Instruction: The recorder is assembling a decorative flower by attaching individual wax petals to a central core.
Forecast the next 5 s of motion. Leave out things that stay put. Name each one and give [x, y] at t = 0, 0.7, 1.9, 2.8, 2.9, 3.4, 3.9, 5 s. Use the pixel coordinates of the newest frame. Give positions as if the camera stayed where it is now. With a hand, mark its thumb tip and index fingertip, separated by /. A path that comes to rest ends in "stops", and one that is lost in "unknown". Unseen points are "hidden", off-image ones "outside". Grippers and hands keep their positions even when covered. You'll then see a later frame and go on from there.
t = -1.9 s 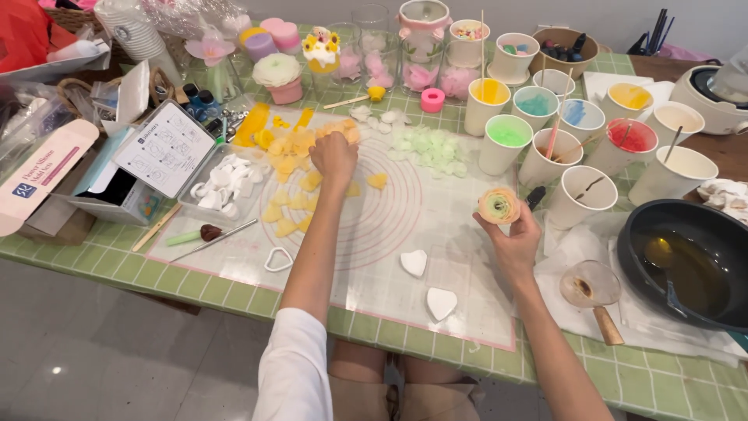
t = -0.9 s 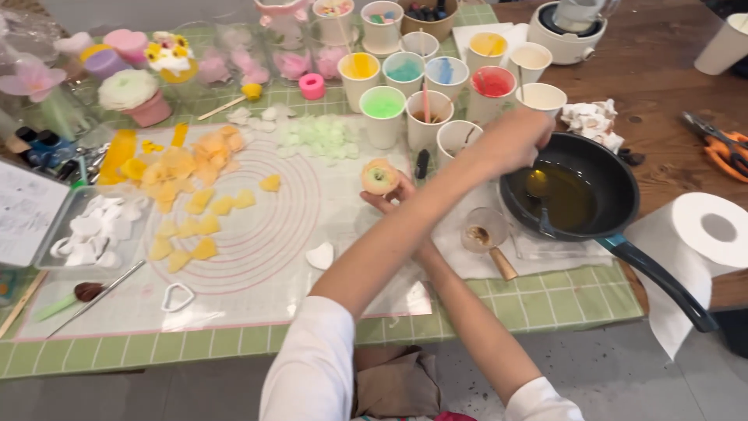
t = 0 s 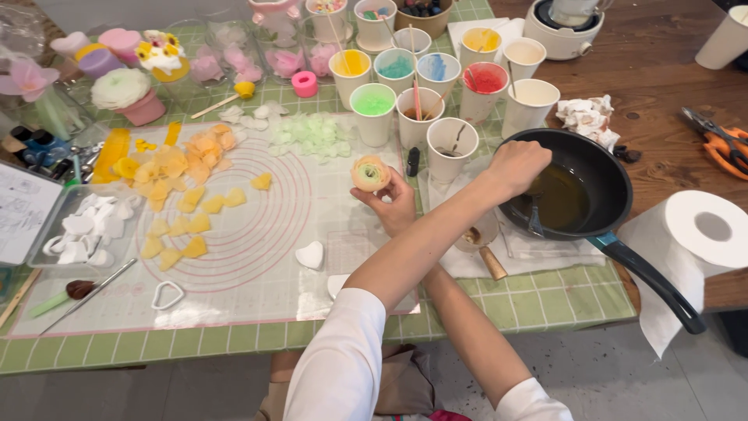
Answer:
peach wax flower with green center: [370, 174] [383, 183] [382, 187] [380, 187] [379, 187] [377, 187] [376, 184] [385, 180]
thin peach wax petal: hidden [384, 104] [371, 169] [372, 170] [372, 170] [369, 169] hidden hidden
left hand: [527, 168]/[533, 167] [384, 100]/[388, 88] [367, 167]/[376, 147] [363, 166]/[373, 160] [363, 165]/[373, 160] [364, 165]/[372, 155] [352, 161]/[364, 146] [398, 213]/[366, 144]
right hand: [353, 193]/[364, 170] [366, 199]/[392, 150] [365, 204]/[376, 171] [363, 204]/[373, 174] [363, 204]/[371, 174] [362, 206]/[369, 173] [361, 204]/[367, 171] [382, 187]/[393, 163]

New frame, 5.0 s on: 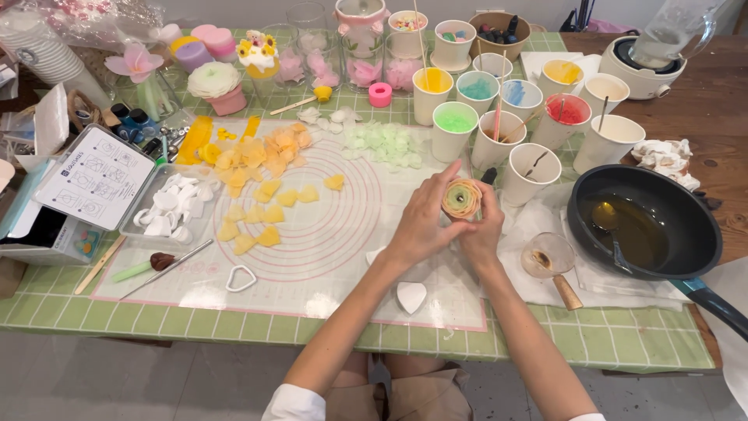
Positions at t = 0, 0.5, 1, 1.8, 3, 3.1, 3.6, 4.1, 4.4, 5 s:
peach wax flower with green center: [460, 198] [463, 192] [457, 195] [447, 202] [455, 199] [456, 199] [457, 198] [460, 203] [463, 195] [457, 181]
left hand: [473, 230]/[457, 162] [469, 225]/[451, 150] [466, 226]/[448, 167] [453, 228]/[437, 176] [455, 232]/[438, 175] [456, 233]/[442, 177] [457, 232]/[443, 178] [458, 235]/[446, 183] [459, 231]/[444, 181] [293, 157]/[297, 147]
right hand: [451, 205]/[467, 184] [448, 207]/[471, 179] [450, 208]/[468, 182] [436, 217]/[455, 187] [441, 212]/[464, 184] [441, 211]/[462, 187] [443, 211]/[464, 192] [448, 209]/[472, 187] [448, 206]/[466, 185] [448, 197]/[447, 180]

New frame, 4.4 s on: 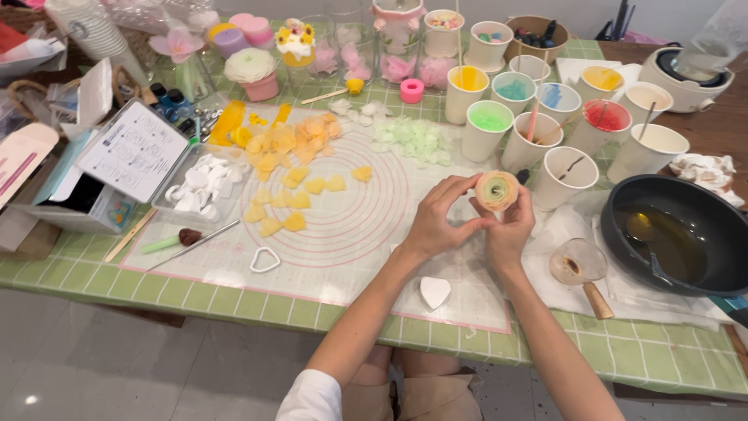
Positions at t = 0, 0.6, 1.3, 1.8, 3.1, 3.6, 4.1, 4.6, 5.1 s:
peach wax flower with green center: [497, 191] [489, 177] [476, 180] stops
left hand: [491, 226]/[480, 175] [322, 145]/[326, 135] [316, 126]/[321, 130] [332, 148]/[335, 134] [299, 109]/[303, 102] [308, 112]/[303, 111] [310, 156]/[308, 124] [315, 114]/[302, 101] [309, 122]/[309, 107]
right hand: [478, 202]/[499, 181] [479, 193]/[477, 176] [469, 196]/[464, 181] stops

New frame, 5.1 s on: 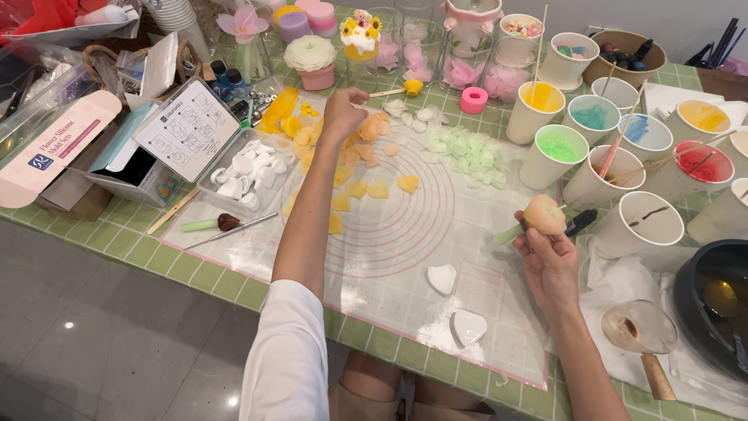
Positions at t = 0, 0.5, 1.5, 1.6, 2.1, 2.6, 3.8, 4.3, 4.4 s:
peach wax flower with green center: [545, 214] [541, 223] [538, 224] [534, 225] [529, 227] [523, 227] [525, 235] stops
thin peach wax petal: hidden hidden [338, 131] [360, 135] [521, 201] [524, 206] [525, 215] [530, 218] [531, 219]
left hand: [365, 114]/[367, 98] [347, 122]/[363, 111] [340, 128]/[335, 127] [362, 132]/[359, 130] [516, 195]/[518, 190] [516, 205]/[521, 200] [516, 212]/[523, 207] [527, 228]/[538, 218] [524, 219]/[533, 214]
right hand: [534, 231]/[530, 213] [520, 237]/[533, 215] [518, 238]/[530, 214] [513, 241]/[528, 215] [511, 245]/[527, 209] [508, 245]/[527, 207] [521, 245]/[546, 215] [522, 246]/[545, 215] [511, 247]/[534, 214]

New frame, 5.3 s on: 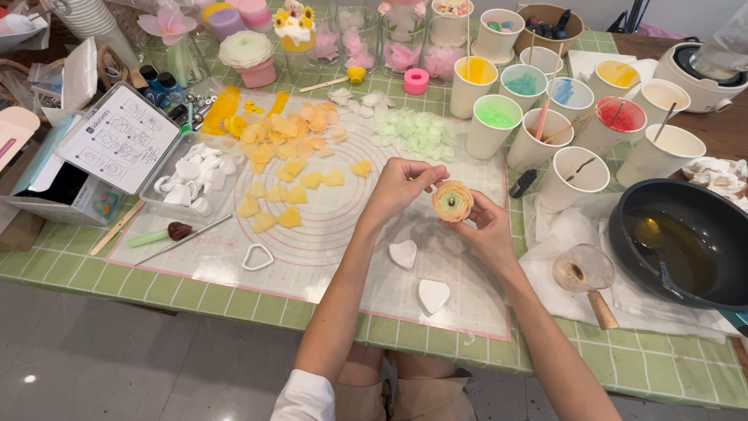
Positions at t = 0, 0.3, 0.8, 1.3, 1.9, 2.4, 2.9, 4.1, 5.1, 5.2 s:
peach wax flower with green center: [452, 201] [451, 202] [458, 197] [460, 201] [460, 201] [444, 199] [445, 191] [477, 198] stops
thin peach wax petal: [444, 182] [446, 184] [445, 181] [449, 186] [450, 183] hidden hidden [480, 175] stops
left hand: [441, 172]/[446, 176] [444, 182]/[445, 181] [443, 172]/[446, 178] [449, 179]/[446, 188] [449, 180]/[448, 175] [659, 209]/[657, 208] [631, 217]/[639, 221] [470, 171]/[474, 166] [472, 176]/[474, 170] [472, 177]/[475, 171]
right hand: [445, 223]/[450, 189] [446, 222]/[450, 188] [450, 219]/[451, 192] [451, 222]/[448, 201] [453, 225]/[452, 195] [438, 222]/[443, 194] [441, 215]/[443, 189] [461, 218]/[478, 173] [461, 218]/[474, 180] [460, 218]/[474, 182]

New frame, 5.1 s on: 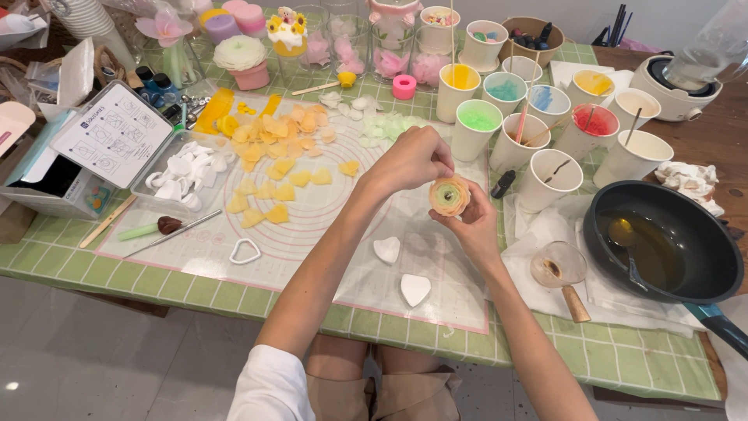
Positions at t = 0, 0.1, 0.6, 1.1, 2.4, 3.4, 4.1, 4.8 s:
peach wax flower with green center: [449, 195] [449, 196] [450, 195] [450, 193] [465, 187] [455, 194] [442, 197] [443, 198]
right hand: [434, 214]/[448, 178] [434, 214]/[447, 180] [436, 212]/[448, 185] [436, 212]/[450, 190] [447, 201]/[464, 175] [440, 209]/[462, 179] [431, 216]/[441, 178] [431, 217]/[439, 183]

